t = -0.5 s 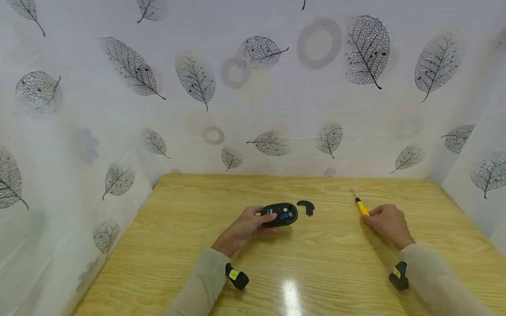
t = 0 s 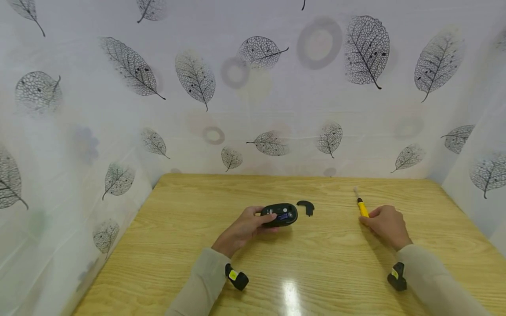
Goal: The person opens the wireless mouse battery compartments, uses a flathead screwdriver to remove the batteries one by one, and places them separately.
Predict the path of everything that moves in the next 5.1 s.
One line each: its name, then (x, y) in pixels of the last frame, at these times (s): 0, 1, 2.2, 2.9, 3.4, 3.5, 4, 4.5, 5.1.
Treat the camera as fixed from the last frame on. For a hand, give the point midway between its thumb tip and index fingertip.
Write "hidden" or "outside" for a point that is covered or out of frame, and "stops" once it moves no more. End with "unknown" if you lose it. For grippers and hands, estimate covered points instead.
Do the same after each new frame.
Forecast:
blue battery: (285, 216) (285, 216) (285, 216) (289, 216) (289, 216) (289, 216) (290, 216) (295, 213) (310, 208)
right hand: (364, 222) (355, 207) (303, 209) (293, 215) (293, 217) (293, 217) (295, 216) (301, 212) (315, 207)

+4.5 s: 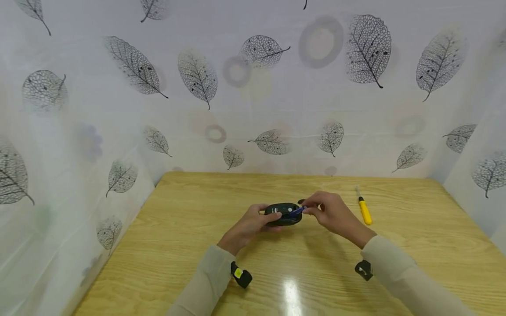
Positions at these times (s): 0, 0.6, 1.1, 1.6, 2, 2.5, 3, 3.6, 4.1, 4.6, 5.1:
black wireless mouse: (283, 214) (281, 214) (282, 213) (281, 214) (280, 214) (279, 214) (279, 215) (278, 216) (275, 218) (273, 223) (272, 224)
blue battery: (296, 212) (311, 206) (325, 206) (332, 209) (334, 210) (336, 212) stops
left hand: (279, 211) (276, 212) (276, 211) (276, 212) (275, 212) (274, 211) (274, 213) (274, 213) (270, 215) (269, 220) (269, 221)
right hand: (302, 210) (316, 205) (330, 205) (336, 208) (340, 211) (343, 213) (343, 215) (343, 214) (341, 209) (335, 210) (334, 211)

